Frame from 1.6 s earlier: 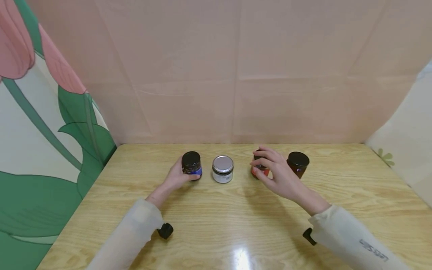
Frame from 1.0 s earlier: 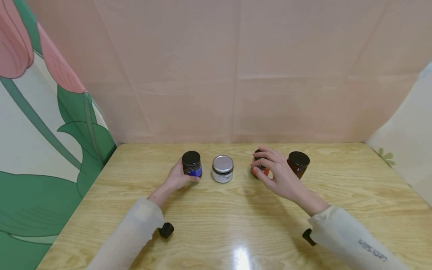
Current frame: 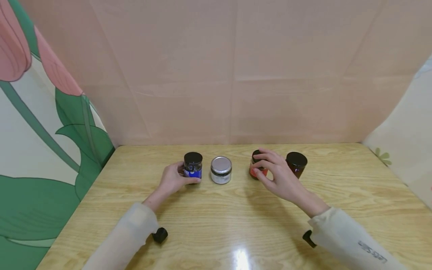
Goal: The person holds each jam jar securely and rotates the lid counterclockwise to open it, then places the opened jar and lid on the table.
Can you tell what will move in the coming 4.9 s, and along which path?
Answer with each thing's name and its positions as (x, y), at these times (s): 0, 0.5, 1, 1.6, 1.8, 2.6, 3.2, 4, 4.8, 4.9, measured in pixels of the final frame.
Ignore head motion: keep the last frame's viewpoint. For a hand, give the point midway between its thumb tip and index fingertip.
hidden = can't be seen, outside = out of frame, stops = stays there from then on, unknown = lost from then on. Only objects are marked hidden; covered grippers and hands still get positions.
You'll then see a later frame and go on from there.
glass jam jar with blue label: (193, 170) (194, 172) (204, 176) (214, 182) (216, 183) (222, 187) stops
black jar lid with white underside: (193, 158) (198, 162) (213, 166) (224, 172) (228, 174) (235, 178) stops
left hand: (203, 172) (204, 175) (215, 182) (224, 188) (226, 188) (234, 191) (234, 192) (233, 190) stops
right hand: (262, 172) (261, 172) (257, 170) (242, 175) (241, 176) (243, 178) (242, 177) (244, 171) (240, 176) (239, 175)

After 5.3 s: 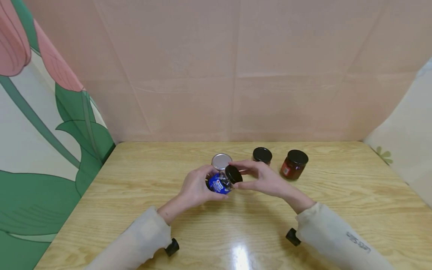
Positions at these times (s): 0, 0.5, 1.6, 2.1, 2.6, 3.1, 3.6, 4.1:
glass jam jar with blue label: (220, 182) (222, 183) (219, 182) (218, 180) (216, 176) (210, 172) (205, 169) (199, 167)
black jar lid with white underside: (234, 175) (235, 176) (234, 173) (234, 170) (236, 171) (232, 177) (226, 182) (217, 190)
left hand: (231, 187) (232, 187) (230, 187) (229, 185) (226, 181) (220, 176) (215, 172) (208, 170)
right hand: (240, 174) (246, 171) (240, 175) (241, 171) (243, 171) (239, 177) (234, 183) (224, 191)

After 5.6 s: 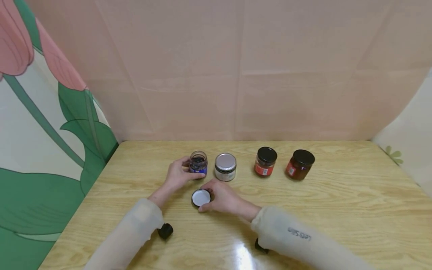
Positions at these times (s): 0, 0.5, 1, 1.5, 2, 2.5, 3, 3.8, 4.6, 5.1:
left hand: (208, 167) (207, 167) (206, 165) (206, 166) (202, 158) (207, 153) (214, 150) (227, 150) (234, 153) (235, 159)
right hand: (208, 201) (204, 201) (204, 201) (204, 200) (210, 195) (220, 189) (230, 184) (245, 178) (252, 178) (255, 178)

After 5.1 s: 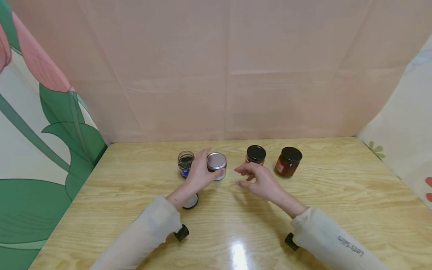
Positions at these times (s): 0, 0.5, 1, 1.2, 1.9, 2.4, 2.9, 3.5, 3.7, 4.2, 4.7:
silver jar lid: (217, 160) (217, 160) (217, 160) (217, 160) (216, 161) (220, 164) (226, 166) (229, 169) stops
left hand: (225, 159) (224, 161) (225, 165) (225, 166) (225, 169) (229, 172) (233, 175) (233, 178) stops
right hand: (245, 177) (247, 177) (246, 177) (246, 177) (245, 178) (245, 178) (243, 170) (238, 173) stops

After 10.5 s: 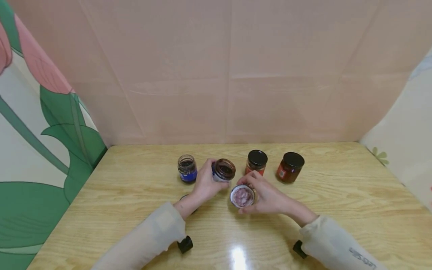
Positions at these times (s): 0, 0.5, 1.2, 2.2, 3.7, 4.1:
silver jar lid: (242, 197) (235, 198) (231, 201) (226, 204) stops
left hand: (231, 172) (232, 171) (229, 171) (229, 171) (233, 161) (239, 159)
right hand: (246, 199) (240, 198) (238, 203) (232, 206) (247, 198) (255, 191)

